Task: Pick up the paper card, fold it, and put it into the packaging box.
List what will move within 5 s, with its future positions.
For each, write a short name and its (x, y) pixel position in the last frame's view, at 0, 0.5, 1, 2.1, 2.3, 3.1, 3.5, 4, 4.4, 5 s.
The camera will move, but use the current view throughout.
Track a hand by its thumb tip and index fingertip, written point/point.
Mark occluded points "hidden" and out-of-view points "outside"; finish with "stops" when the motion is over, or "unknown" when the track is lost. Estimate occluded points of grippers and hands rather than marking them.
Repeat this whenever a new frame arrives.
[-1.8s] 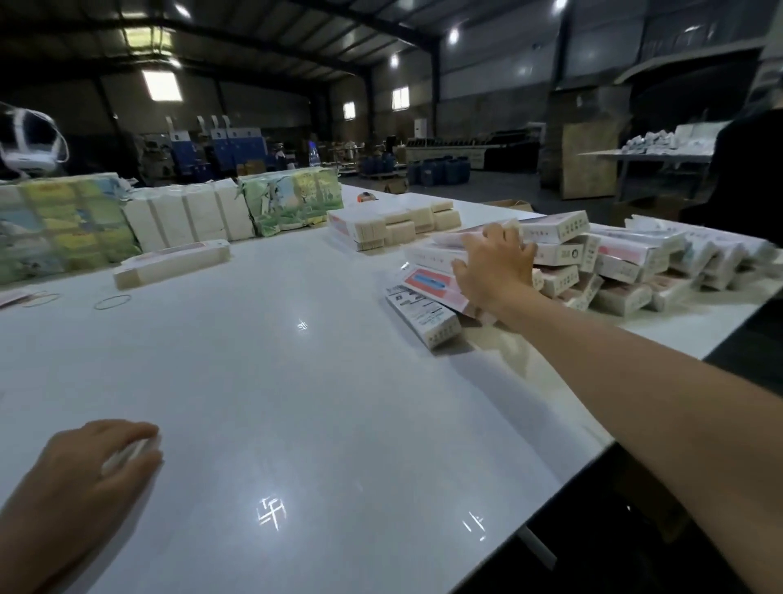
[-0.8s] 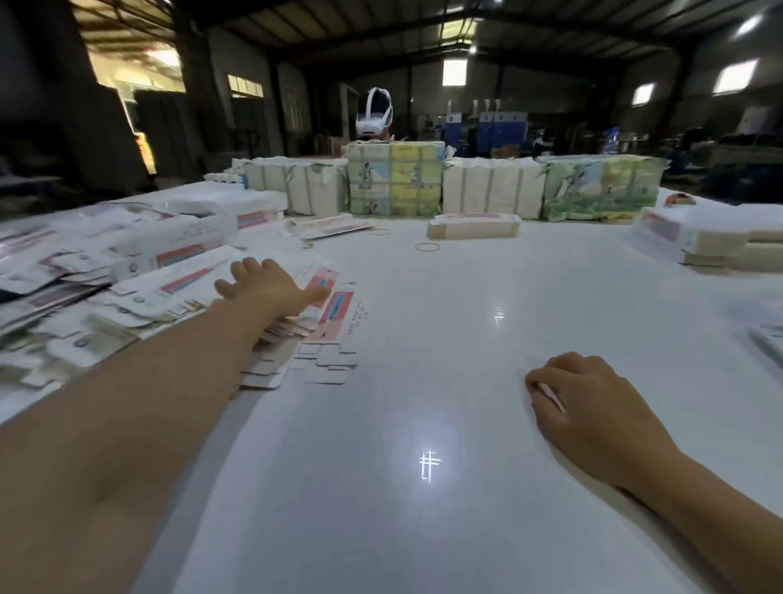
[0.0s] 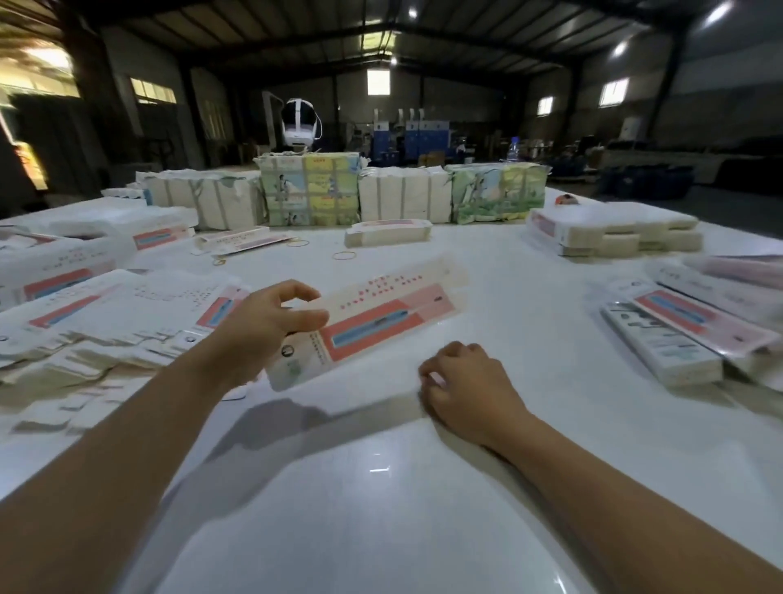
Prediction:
white and pink toothbrush carton: (365, 321) (364, 380) (332, 383) (340, 390) (349, 385) (351, 375) (358, 376) (352, 386) (343, 387) (347, 382)
left hand: (326, 314)/(322, 304) (308, 369)/(317, 356) (424, 418)/(384, 304) (397, 430)/(382, 344) (396, 415)/(380, 322) (395, 407)/(380, 333) (418, 384)/(390, 330) (410, 383)/(389, 329) (405, 375)/(378, 315) (393, 397)/(372, 334)
right hand: (425, 370)/(416, 365) (480, 332)/(464, 347) (423, 355)/(413, 350) (428, 379)/(420, 372) (441, 371)/(432, 356) (430, 358)/(420, 354) (431, 347)/(431, 293) (422, 358)/(426, 327) (425, 332)/(407, 326) (442, 321)/(414, 325)

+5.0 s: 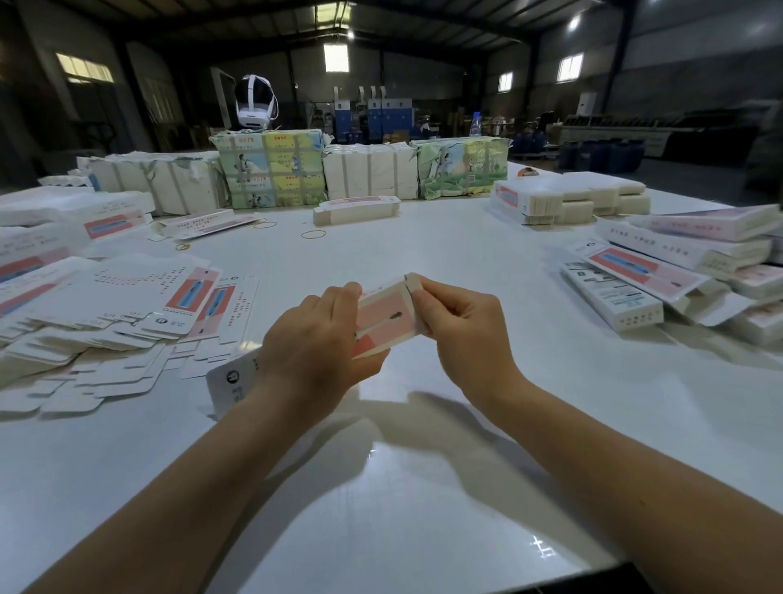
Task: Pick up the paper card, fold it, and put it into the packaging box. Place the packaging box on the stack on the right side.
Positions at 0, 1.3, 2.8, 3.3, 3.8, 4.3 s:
white and pink toothbrush carton: (328, 340) (305, 349) (718, 222) stops
white and pink toothbrush carton: hidden (167, 296) (167, 296) (167, 296) (174, 300) (179, 282)
left hand: (373, 361)/(349, 301) (364, 340)/(336, 297) (348, 363)/(341, 358) (331, 332)/(337, 334) (202, 304)/(140, 286) (185, 297)/(138, 272)
right hand: (416, 281)/(390, 285) (415, 318)/(398, 293) (577, 200)/(572, 176) (396, 344)/(386, 343) (402, 353)/(391, 353) (396, 346)/(385, 344)

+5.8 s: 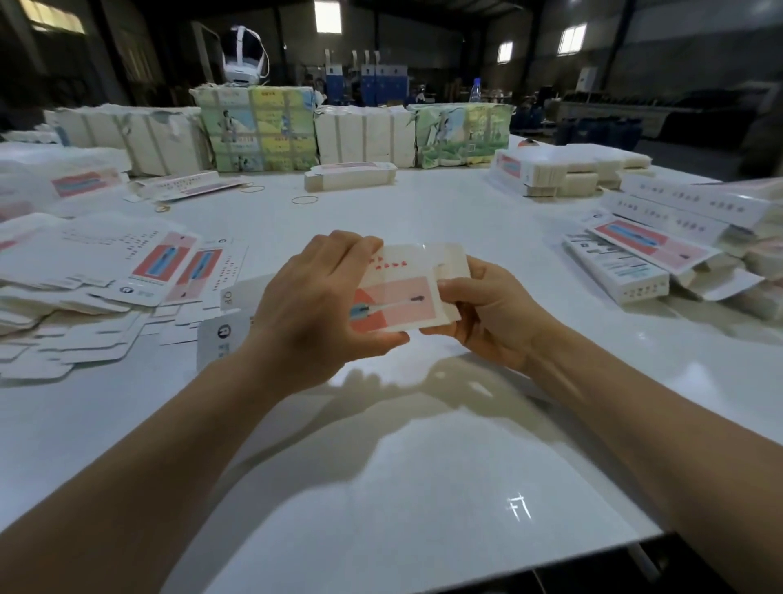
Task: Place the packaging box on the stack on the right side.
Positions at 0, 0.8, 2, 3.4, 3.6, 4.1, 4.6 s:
white and pink toothbrush carton: (336, 306) (336, 294) (348, 289) (336, 314) (337, 313) (326, 322) (334, 321)
left hand: (404, 330)/(376, 243) (391, 308)/(359, 245) (414, 294)/(381, 256) (406, 330)/(372, 271) (405, 328)/(370, 270) (412, 318)/(370, 270) (414, 331)/(378, 274)
right hand: (426, 289)/(410, 265) (460, 261)/(457, 245) (413, 268)/(433, 208) (435, 268)/(417, 249) (440, 259)/(415, 252) (429, 277)/(422, 296) (438, 257)/(425, 276)

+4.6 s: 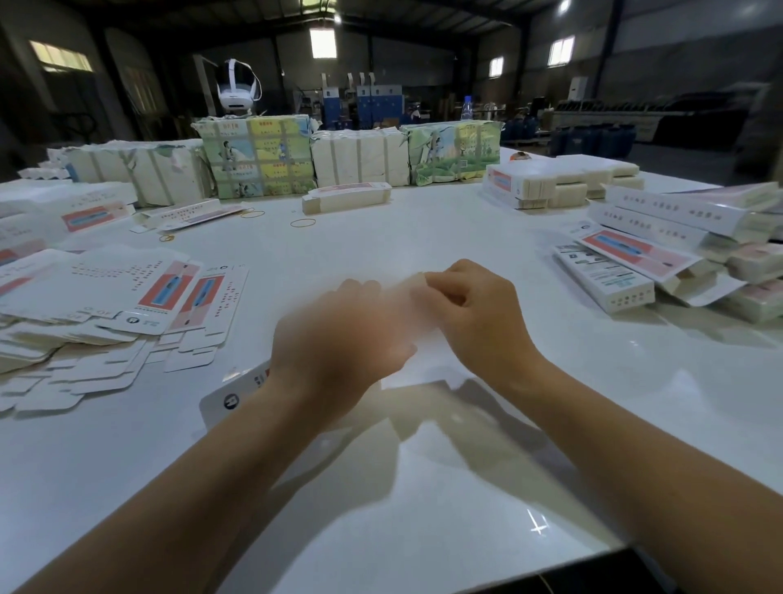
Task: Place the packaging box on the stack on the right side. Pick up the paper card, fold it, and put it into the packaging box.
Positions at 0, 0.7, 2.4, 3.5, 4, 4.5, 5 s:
white and pink toothbrush carton: (324, 347) (319, 344) (702, 186) stops
white and pink toothbrush carton: (153, 294) (153, 294) (153, 294) (145, 286) (358, 310) (339, 338) (322, 315)
left hand: (405, 351)/(369, 297) (400, 325)/(360, 280) (381, 347)/(379, 343) (164, 294)/(100, 267) (323, 295)/(332, 288) (324, 311)/(326, 305) (394, 346)/(359, 254)
right hand: (424, 279)/(413, 297) (419, 292)/(401, 284) (443, 231)/(428, 223) (387, 332)/(378, 331) (389, 335)/(379, 333) (405, 306)/(399, 308) (405, 285)/(378, 283)

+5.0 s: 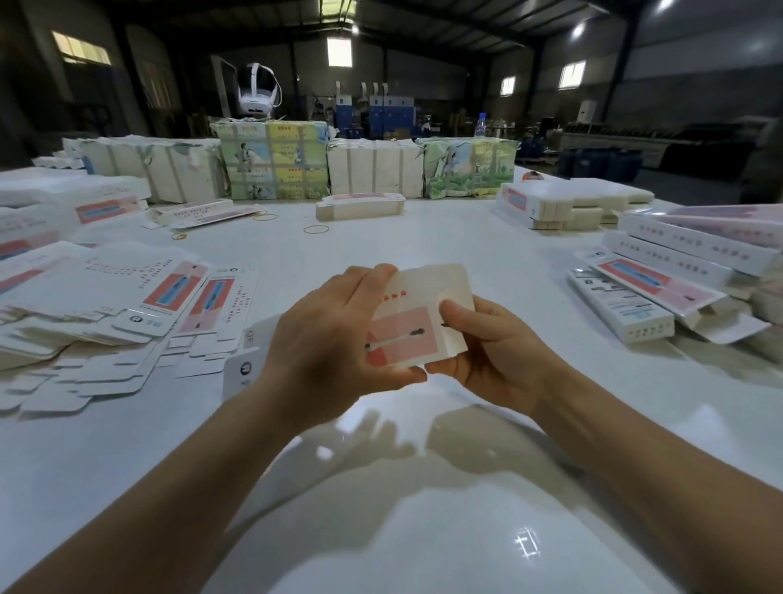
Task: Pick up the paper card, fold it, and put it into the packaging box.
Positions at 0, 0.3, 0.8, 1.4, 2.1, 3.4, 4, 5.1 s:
white and pink toothbrush carton: (355, 333) (353, 340) (356, 345) (346, 332) (336, 345) (331, 346) (322, 350) (325, 361)
left hand: (422, 368)/(390, 271) (411, 389)/(389, 290) (417, 377)/(395, 286) (430, 352)/(388, 283) (424, 340)/(385, 287) (404, 358)/(379, 288) (404, 350)/(376, 284) (402, 356)/(369, 296)
right hand: (438, 306)/(408, 301) (429, 335)/(420, 315) (437, 318)/(430, 319) (436, 319)/(419, 307) (414, 331)/(424, 256) (443, 299)/(437, 278) (427, 307)/(423, 287) (448, 311)/(423, 299)

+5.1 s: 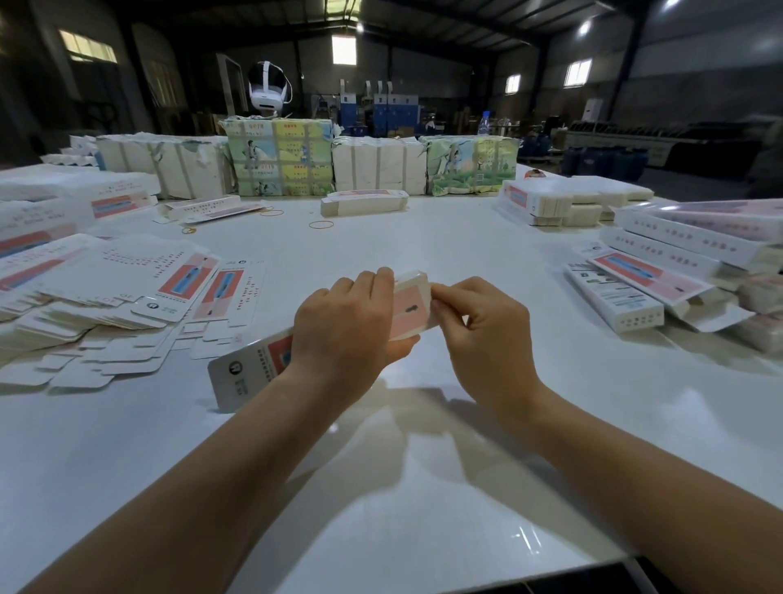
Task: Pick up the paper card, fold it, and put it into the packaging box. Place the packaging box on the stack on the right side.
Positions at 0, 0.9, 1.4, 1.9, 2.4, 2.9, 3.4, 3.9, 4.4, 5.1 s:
white and pink toothbrush carton: (328, 337) (311, 349) (437, 225) outside hidden hidden hidden hidden hidden hidden
white and pink toothbrush carton: (174, 284) (174, 284) (174, 284) (174, 284) (174, 284) (169, 284) (163, 273) (384, 322) (377, 327) (350, 323)
left hand: (400, 342)/(370, 285) (403, 356)/(381, 295) (370, 317)/(356, 253) (389, 334)/(384, 310) (363, 319)/(361, 311) (204, 274)/(126, 261) (161, 270)/(123, 244) (342, 304)/(348, 302) (333, 297)/(334, 298) (432, 368)/(395, 278)
right hand: (443, 298)/(420, 287) (412, 361)/(398, 269) (474, 266)/(458, 223) (736, 264)/(732, 249) (412, 325)/(404, 332) (410, 344)/(400, 350) (410, 341)/(401, 345) (413, 336)/(402, 329) (443, 302)/(432, 303) (435, 314)/(424, 295)

